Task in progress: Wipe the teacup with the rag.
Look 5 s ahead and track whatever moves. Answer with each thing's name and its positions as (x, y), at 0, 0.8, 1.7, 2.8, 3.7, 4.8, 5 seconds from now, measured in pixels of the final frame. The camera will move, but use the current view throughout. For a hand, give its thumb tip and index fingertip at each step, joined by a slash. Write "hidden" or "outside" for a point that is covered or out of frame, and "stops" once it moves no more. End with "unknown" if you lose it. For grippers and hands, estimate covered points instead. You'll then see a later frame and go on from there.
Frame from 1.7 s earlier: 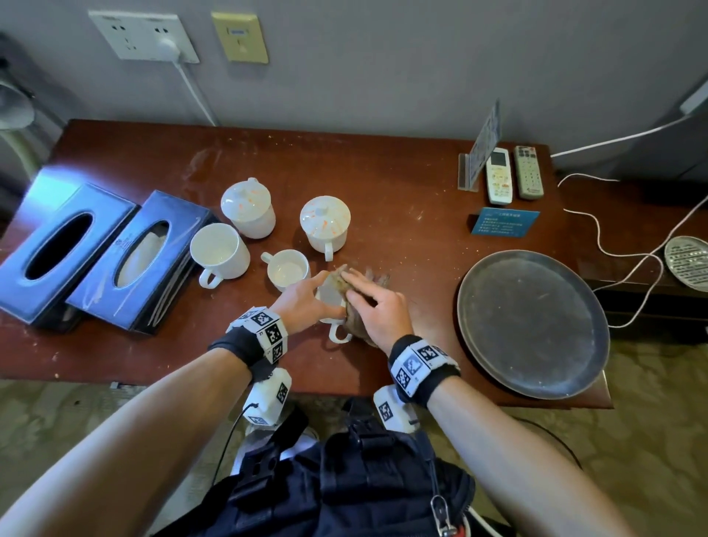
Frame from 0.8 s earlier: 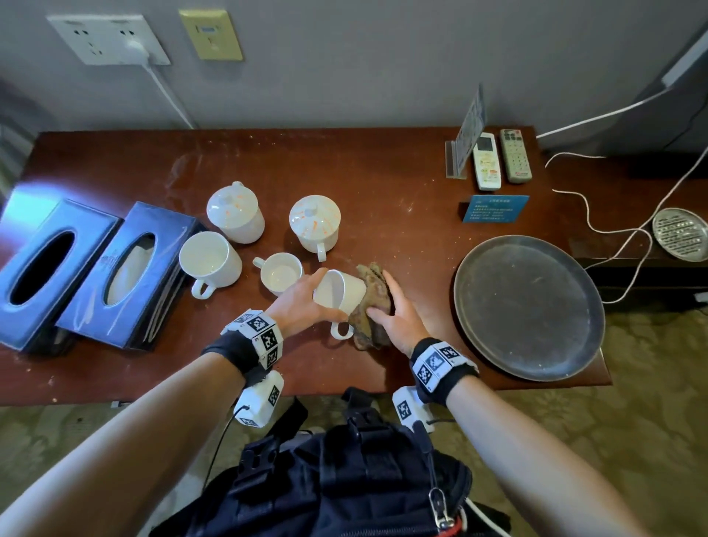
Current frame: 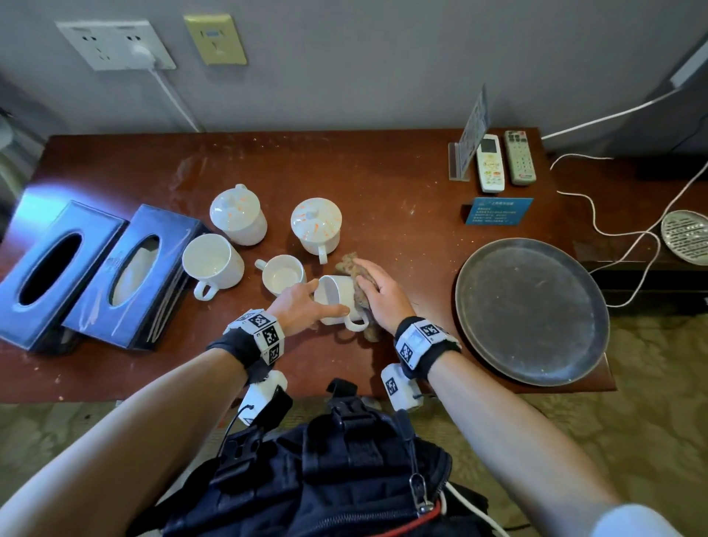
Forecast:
white mug without lid: (337, 299) (347, 312) (351, 303) (336, 312) (354, 301) (349, 301) (338, 300)
brown rag: (361, 290) (378, 306) (384, 303) (357, 311) (391, 298) (379, 312) (360, 304)
left hand: (352, 308)/(325, 287) (349, 329)/(327, 286) (355, 310)/(333, 282) (353, 333)/(326, 295) (352, 323)/(336, 273) (356, 314)/(332, 271) (352, 312)/(329, 272)
right hand: (360, 278)/(352, 260) (373, 284)/(367, 268) (388, 283)/(386, 259) (357, 291)/(349, 277) (388, 285)/(387, 253) (371, 278)/(364, 267) (355, 295)/(347, 275)

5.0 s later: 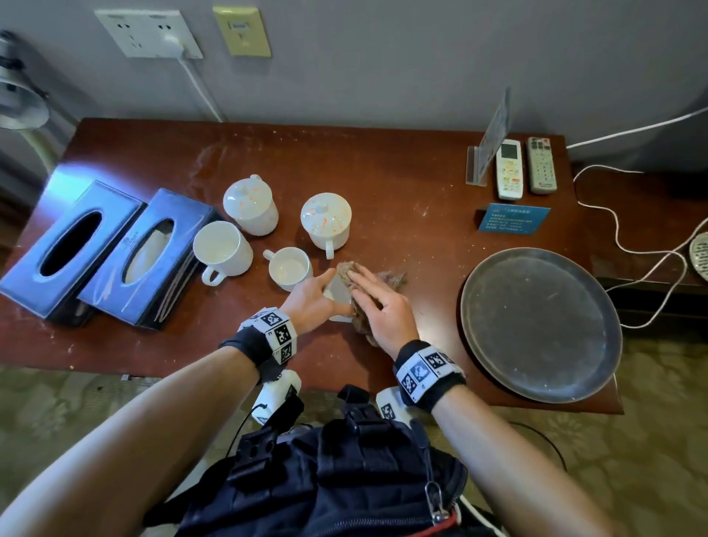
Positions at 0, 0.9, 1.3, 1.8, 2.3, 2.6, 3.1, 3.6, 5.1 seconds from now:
white mug without lid: (341, 296) (352, 298) (342, 303) (339, 305) (343, 314) (336, 309) (334, 309) (334, 311) (344, 316)
brown rag: (362, 301) (384, 314) (366, 307) (366, 314) (378, 318) (365, 319) (359, 318) (360, 320) (375, 323)
left hand: (354, 309)/(335, 268) (353, 307)/(340, 265) (360, 309)/(344, 291) (356, 319)/(339, 296) (350, 323)/(337, 297) (352, 314)/(329, 285) (348, 318)/(329, 286) (345, 323)/(322, 282) (350, 329)/(336, 286)
right hand: (357, 292)/(351, 271) (386, 282)/(385, 272) (360, 286)/(356, 267) (361, 301)/(355, 286) (369, 297)/(372, 282) (359, 299)/(352, 278) (360, 302)/(351, 281) (362, 312)/(351, 292) (363, 292)/(353, 282)

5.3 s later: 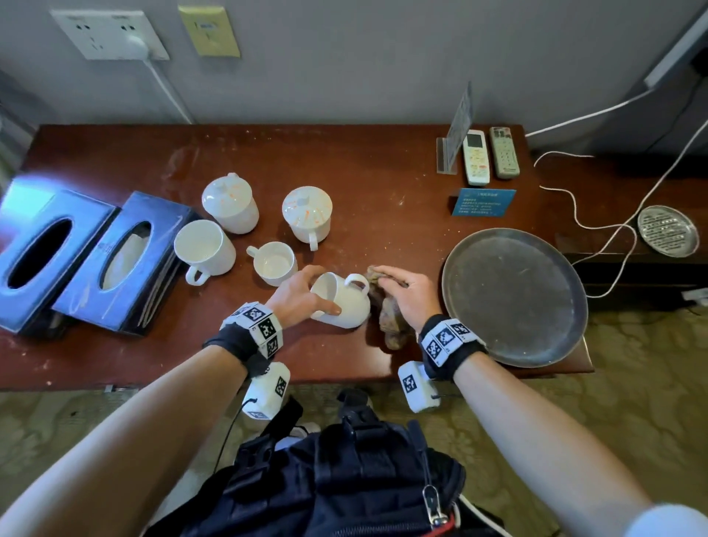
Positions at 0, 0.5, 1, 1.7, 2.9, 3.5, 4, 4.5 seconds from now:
white mug without lid: (342, 301) (335, 308) (330, 315) (331, 314) (321, 302) (316, 301) (314, 306) (324, 309)
brown rag: (388, 309) (374, 319) (362, 318) (348, 290) (353, 301) (341, 298) (334, 303) (357, 310)
left hand: (339, 311)/(325, 274) (331, 305)/(332, 273) (331, 314)/(318, 291) (335, 313)/(321, 282) (328, 320)/(309, 275) (329, 310)/(302, 279) (333, 321)/(316, 281) (333, 313)/(311, 273)
right hand: (381, 280)/(372, 270) (361, 288)/(351, 276) (349, 288)/(337, 283) (342, 264)/(340, 248) (347, 274)/(341, 265) (331, 279)/(325, 266) (327, 284)/(321, 270) (348, 280)/(342, 274)

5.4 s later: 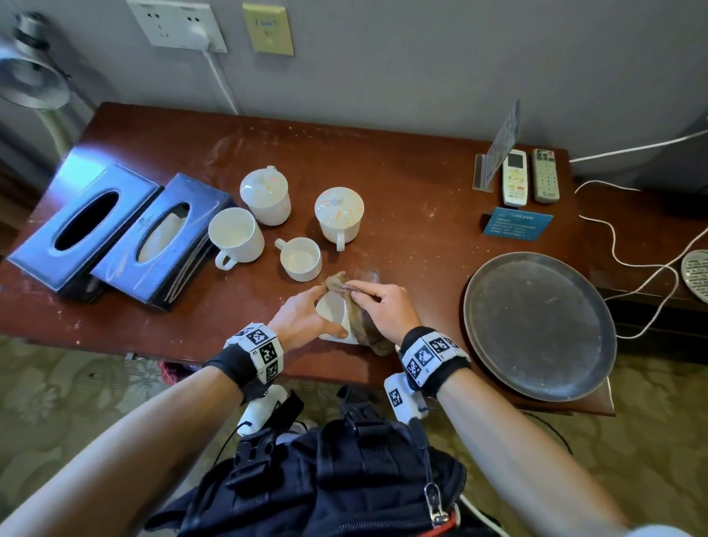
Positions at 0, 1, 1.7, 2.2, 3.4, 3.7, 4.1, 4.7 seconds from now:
white mug without lid: (337, 317) (346, 297) (331, 306) (340, 312) (331, 307) (331, 307) (336, 308) (343, 311)
left hand: (349, 334)/(333, 289) (342, 322)/(341, 269) (347, 313)/(328, 288) (344, 323)/(327, 283) (345, 313)/(328, 285) (344, 314)/(328, 289) (348, 315)/(331, 287) (347, 325)/(334, 284)
right hand: (353, 292)/(345, 285) (382, 284)/(390, 271) (353, 287)/(341, 274) (363, 285)/(350, 281) (350, 314)/(350, 272) (357, 308)/(354, 278) (367, 304)/(360, 282) (378, 307)/(367, 287)

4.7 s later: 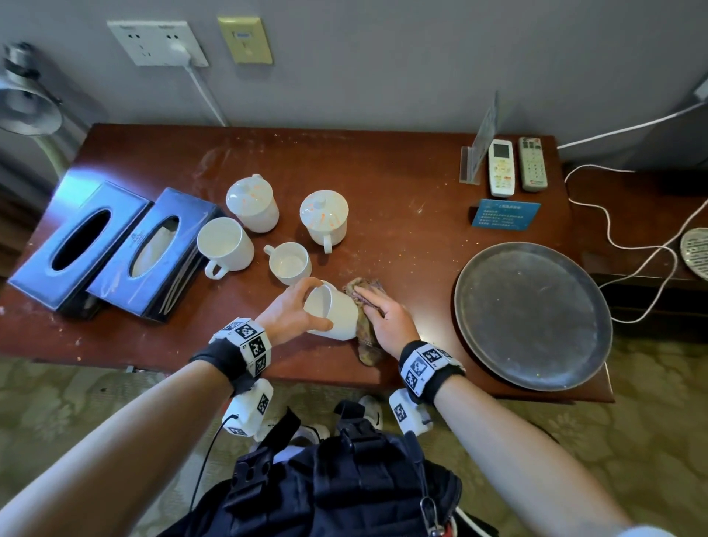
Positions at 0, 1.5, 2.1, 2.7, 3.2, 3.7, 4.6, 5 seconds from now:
white mug without lid: (333, 312) (425, 213) (460, 192) (453, 197) stops
brown rag: (366, 321) (486, 245) (505, 235) (473, 233) (379, 231) (387, 237) (370, 251) (375, 251)
white teacup with lid: (324, 217) (324, 217) (324, 217) (324, 217) (324, 217) (328, 213) (353, 250) (353, 251)
left hand: (336, 326)/(322, 286) (434, 225)/(423, 183) (467, 209)/(460, 173) (437, 204)/(421, 162) (331, 227)/(298, 183) (336, 230)/(308, 197) (359, 270)/(341, 223) (362, 270)/(345, 221)
right hand: (367, 306)/(355, 287) (485, 223)/(482, 203) (503, 216)/(498, 198) (470, 219)/(465, 200) (372, 212)/(365, 200) (382, 217)/(377, 206) (361, 234)/(355, 219) (369, 227)/(363, 215)

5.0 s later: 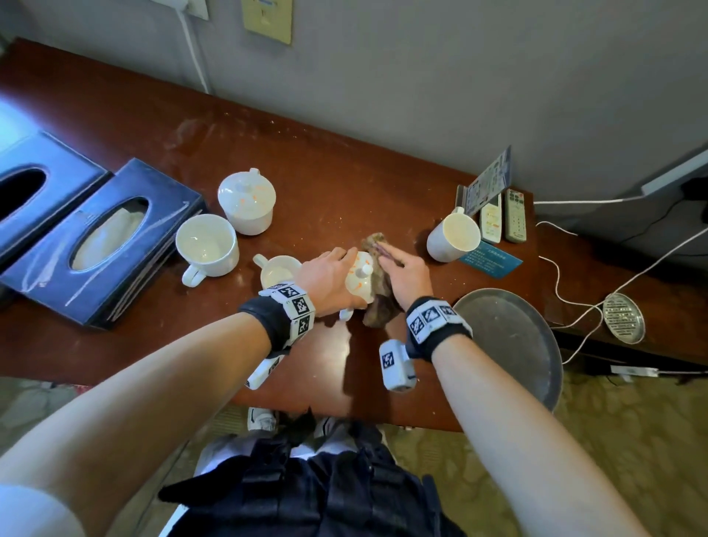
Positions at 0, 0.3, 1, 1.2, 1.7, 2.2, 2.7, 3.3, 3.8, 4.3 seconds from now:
brown rag: (381, 283) (382, 304) (408, 302) (393, 290) (373, 293) (382, 312) (389, 289) (371, 278) (374, 285) (377, 284)
left hand: (367, 303)/(353, 245) (367, 299)/(353, 243) (350, 309)/(369, 250) (359, 307)/(360, 252) (363, 304)/(359, 251) (363, 308)/(358, 252) (345, 318)/(363, 248) (356, 309)/(355, 257) (354, 310)/(355, 258) (349, 311)/(356, 262)
right hand: (380, 258)/(374, 243) (386, 290)/(386, 270) (408, 281)/(400, 266) (395, 271)/(396, 250) (374, 279)/(374, 257) (380, 300)/(384, 277) (392, 270)/(397, 249) (367, 283)/(372, 252) (375, 268)/(375, 247) (374, 263)/(372, 246)

